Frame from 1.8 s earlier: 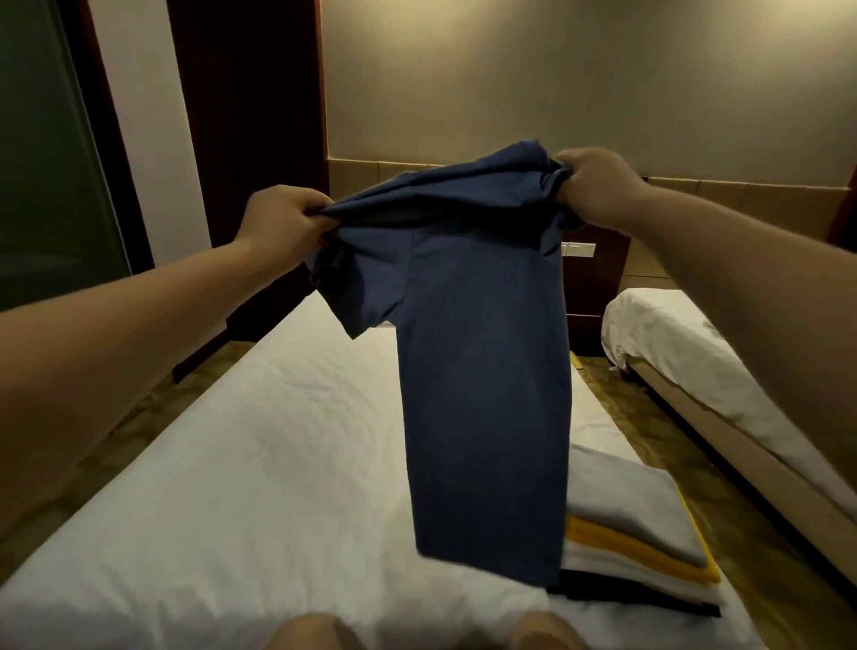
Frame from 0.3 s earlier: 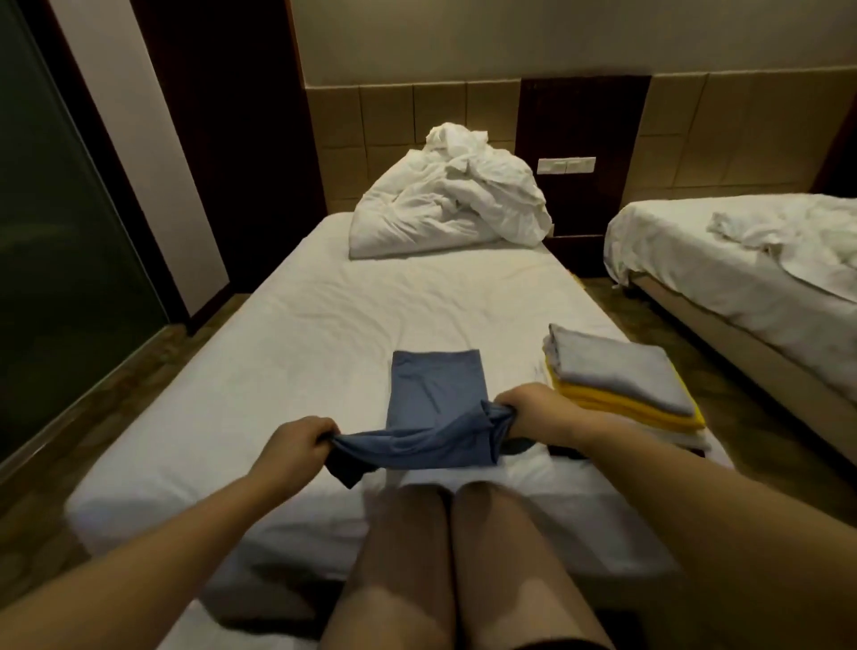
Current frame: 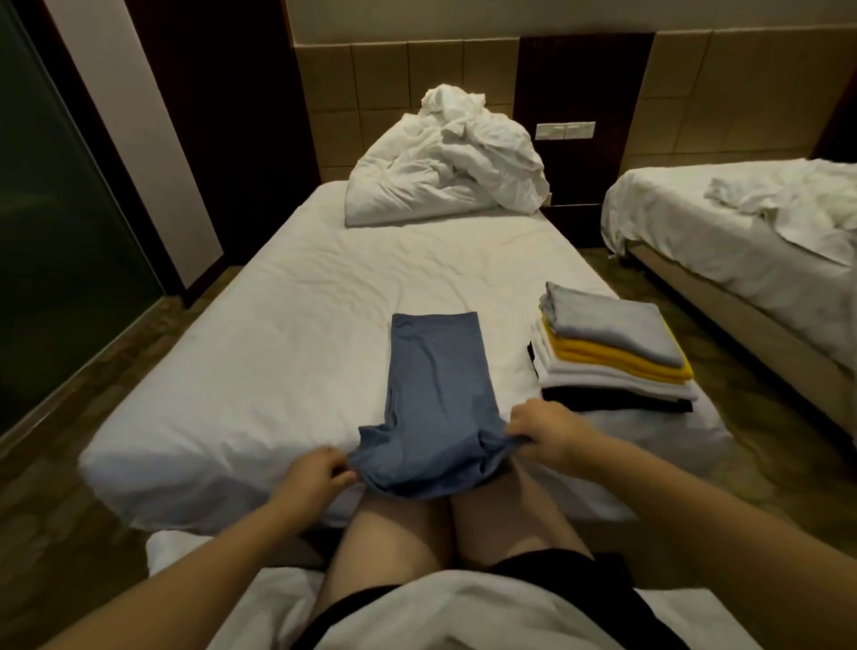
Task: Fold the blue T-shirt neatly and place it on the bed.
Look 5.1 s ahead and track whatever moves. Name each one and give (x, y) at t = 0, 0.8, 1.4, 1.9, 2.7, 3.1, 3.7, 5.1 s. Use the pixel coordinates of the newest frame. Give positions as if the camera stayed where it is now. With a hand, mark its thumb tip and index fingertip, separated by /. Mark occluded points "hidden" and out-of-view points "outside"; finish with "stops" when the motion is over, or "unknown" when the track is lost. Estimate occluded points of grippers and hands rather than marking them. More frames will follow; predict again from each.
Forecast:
blue T-shirt: (437, 409) (437, 414) (436, 418) (448, 417) (442, 406) (441, 414) (432, 383) (438, 408)
left hand: (356, 472)/(349, 479) (348, 492)/(362, 482) (380, 477)/(373, 464) (423, 503)/(444, 487) (423, 498)/(434, 467) (409, 500)/(410, 471) (393, 495)/(404, 451) (375, 496)/(388, 457)
right hand: (504, 442)/(513, 444) (459, 516)/(481, 519) (449, 523)/(459, 522) (450, 528)/(453, 518) (395, 455)/(409, 417) (366, 472)/(384, 459) (414, 413)/(412, 406) (426, 452)/(431, 430)

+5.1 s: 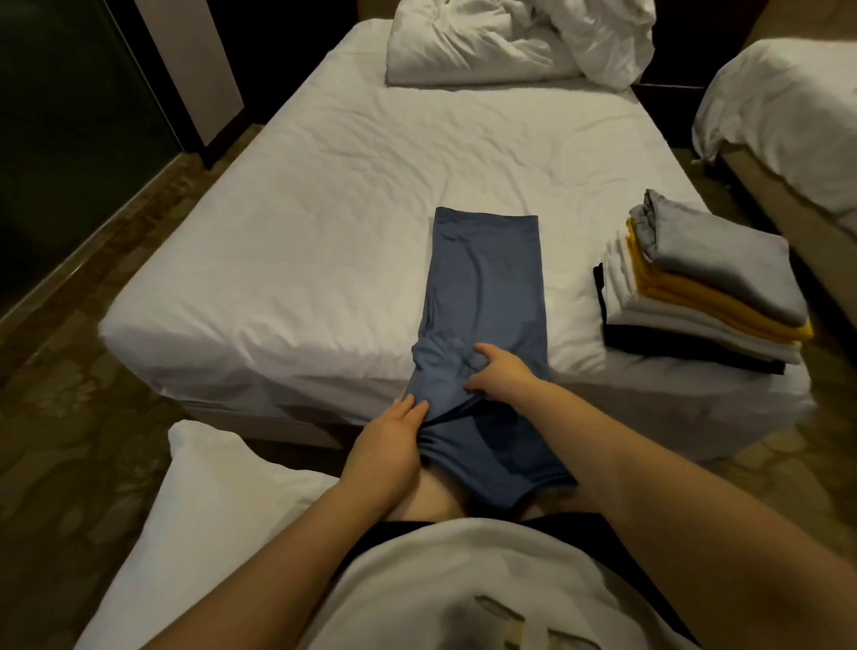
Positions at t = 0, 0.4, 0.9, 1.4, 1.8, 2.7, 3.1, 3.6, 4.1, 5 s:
blue T-shirt: (487, 335) (490, 351) (496, 361) (499, 343) (494, 302) (482, 289) (482, 278) (484, 272) (489, 290) (488, 299)
left hand: (407, 424)/(424, 382) (407, 433)/(425, 402) (453, 499)/(439, 410) (429, 432)/(454, 431) (431, 350)/(438, 351) (439, 230)/(445, 233) (439, 243)/(433, 249) (427, 319)/(416, 291) (432, 352)/(431, 334) (418, 337)/(421, 331)
right hand: (468, 382)/(474, 356) (444, 457)/(458, 408) (495, 469)/(482, 453) (543, 421)/(558, 432) (560, 359)/(559, 355) (523, 229)/(526, 231) (529, 249)/(546, 249) (533, 326)/(548, 308) (551, 350)/(544, 341) (545, 341)/(546, 336)

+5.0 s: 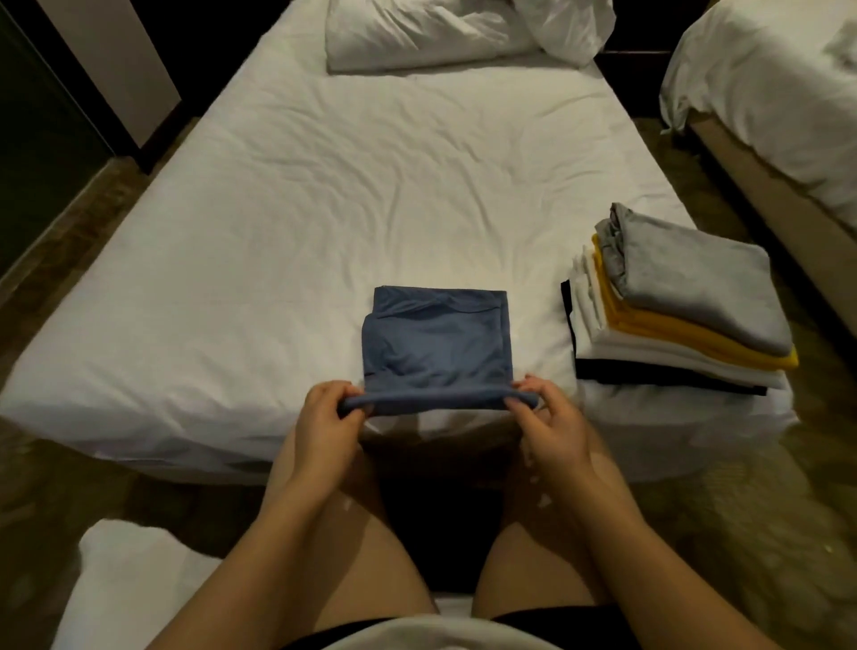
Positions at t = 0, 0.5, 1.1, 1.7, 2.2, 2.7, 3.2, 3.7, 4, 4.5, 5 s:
blue T-shirt: (438, 351) (441, 322) (436, 313) (434, 324) (435, 314) (614, 221) (742, 245) (691, 271) (721, 266) (667, 267) (667, 267)
left hand: (362, 402)/(364, 395) (381, 273)/(377, 283) (426, 295)/(415, 271) (386, 312)/(354, 301) (382, 289)/(396, 282) (564, 206)/(543, 166) (708, 220)/(685, 183) (665, 249)/(634, 222) (711, 233)/(705, 187) (657, 264)/(651, 234) (668, 267)/(657, 235)
right hand: (505, 397)/(506, 392) (497, 277)/(503, 289) (445, 287)/(456, 256) (474, 317)/(515, 289) (483, 296)/(490, 258) (675, 211)/(694, 159) (792, 248)/(805, 216) (732, 276)/(740, 248) (741, 243)/(762, 209) (678, 261)/(682, 240) (679, 268)/(692, 242)

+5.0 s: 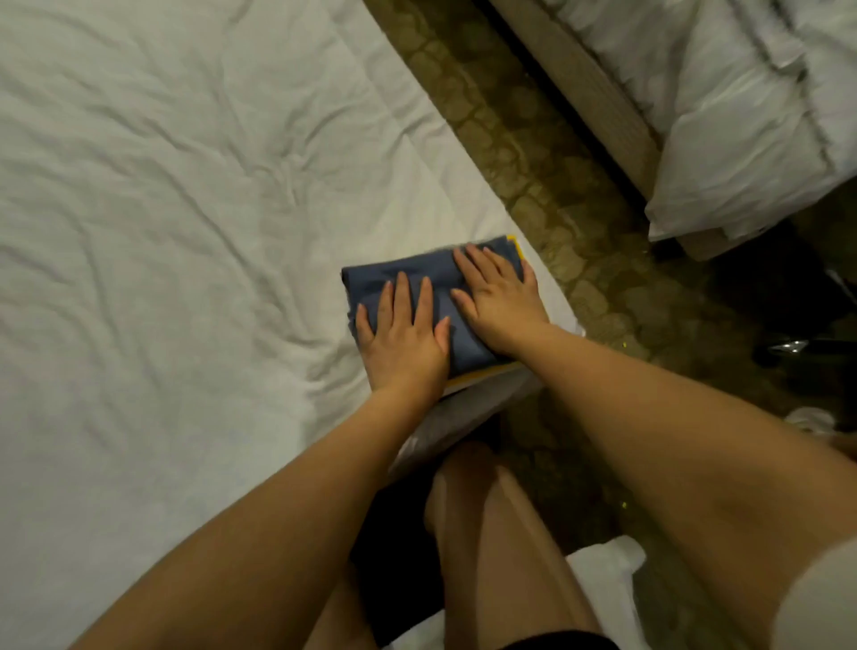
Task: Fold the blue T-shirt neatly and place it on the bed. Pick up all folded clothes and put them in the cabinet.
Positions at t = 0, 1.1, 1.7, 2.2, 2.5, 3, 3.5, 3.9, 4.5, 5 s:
blue T-shirt: (442, 306) (445, 302) (446, 330) (464, 380) (480, 461) (504, 507) (544, 535) outside hidden hidden
stack of folded clothes: (469, 377) (500, 325) (468, 331) (458, 343) (466, 382) (488, 406) (510, 433) (602, 569) hidden hidden
left hand: (442, 314)/(421, 269) (477, 277)/(423, 257) (456, 280)/(408, 283) (483, 282)/(443, 332) (502, 344)/(472, 423) (533, 385)/(488, 486) (562, 410)/(525, 510) (750, 553)/outside unknown
right hand: (455, 287)/(458, 244) (453, 250)/(441, 228) (460, 282)/(419, 277) (477, 310)/(429, 296) (497, 327)/(456, 327) (535, 387)/(434, 356) (569, 429)/(476, 419) (768, 596)/(633, 604) unknown

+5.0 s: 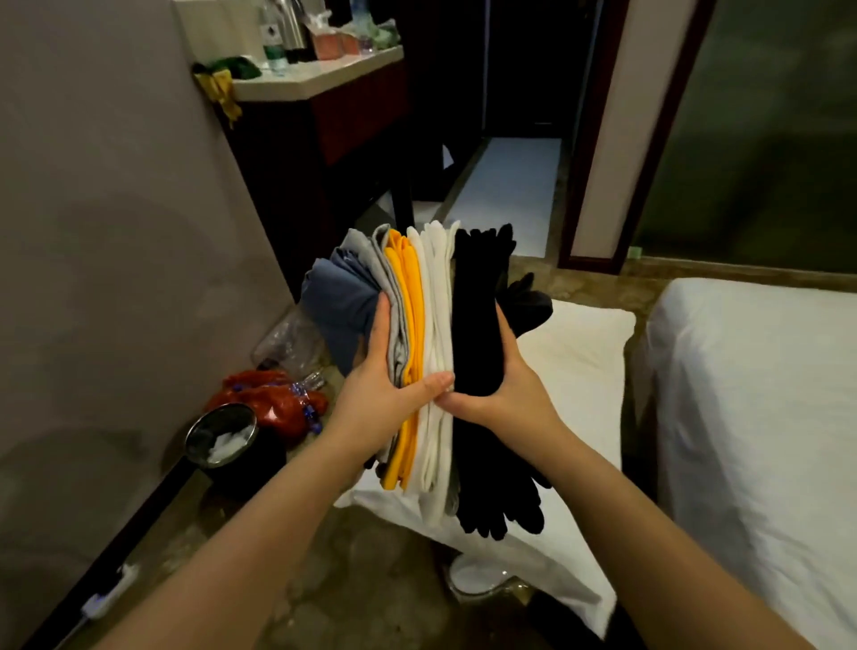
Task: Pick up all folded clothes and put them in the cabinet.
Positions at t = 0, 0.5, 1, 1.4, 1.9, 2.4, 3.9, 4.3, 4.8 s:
blue T-shirt: (340, 303) (273, 202) (320, 134) (350, 104) (412, 95) (445, 71) (472, 43) (457, 46) (431, 66)
stack of folded clothes: (431, 365) (329, 253) (352, 174) (376, 137) (431, 123) (460, 95) (484, 55) (468, 58) (440, 78)
left hand: (452, 365)/(383, 278) (342, 259)/(310, 206) (359, 180)/(346, 143) (382, 142)/(370, 111) (437, 127)/(426, 100) (463, 96)/(458, 78) (486, 57)/(475, 48) (468, 59)/(458, 50) (441, 76)/(429, 71)
right hand: (425, 385)/(488, 285) (325, 262)/(370, 210) (347, 184)/(384, 149) (371, 142)/(403, 118) (426, 125)/(452, 104) (456, 96)/(480, 81) (485, 57)/(491, 47) (469, 58)/(471, 50) (444, 78)/(440, 70)

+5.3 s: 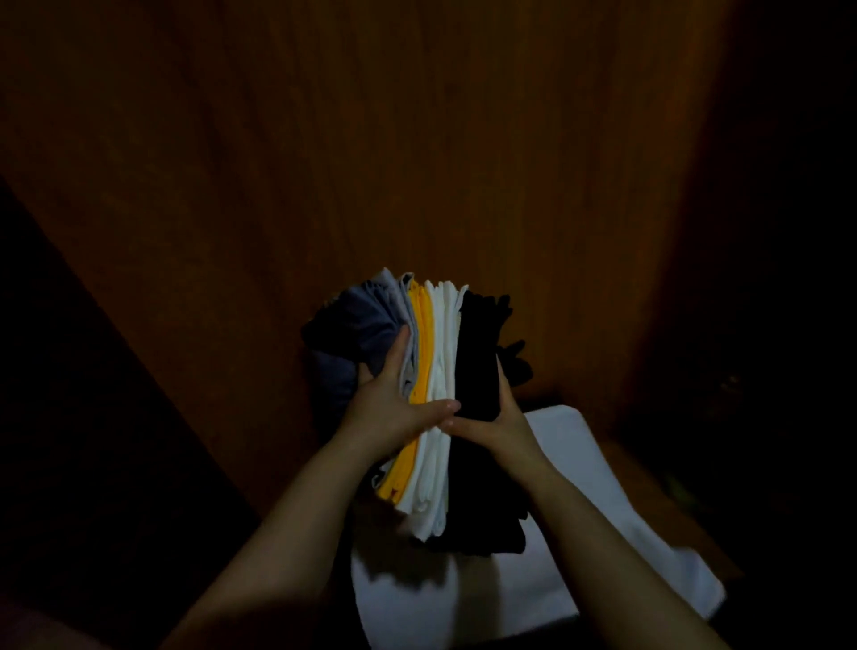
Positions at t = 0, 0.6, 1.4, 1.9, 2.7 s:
blue T-shirt: (351, 342) (360, 401) (369, 403) (394, 411) (373, 414)
stack of folded clothes: (428, 402) (404, 446) (404, 445) (412, 481) (397, 479)
left hand: (457, 394)/(406, 315) (451, 436)/(410, 374) (446, 423)/(392, 379) (425, 422)/(412, 395) (415, 408)/(400, 376)
right hand: (437, 421)/(479, 346) (427, 449)/(425, 429) (418, 460)/(417, 438) (448, 477)/(473, 454) (428, 411)/(436, 397)

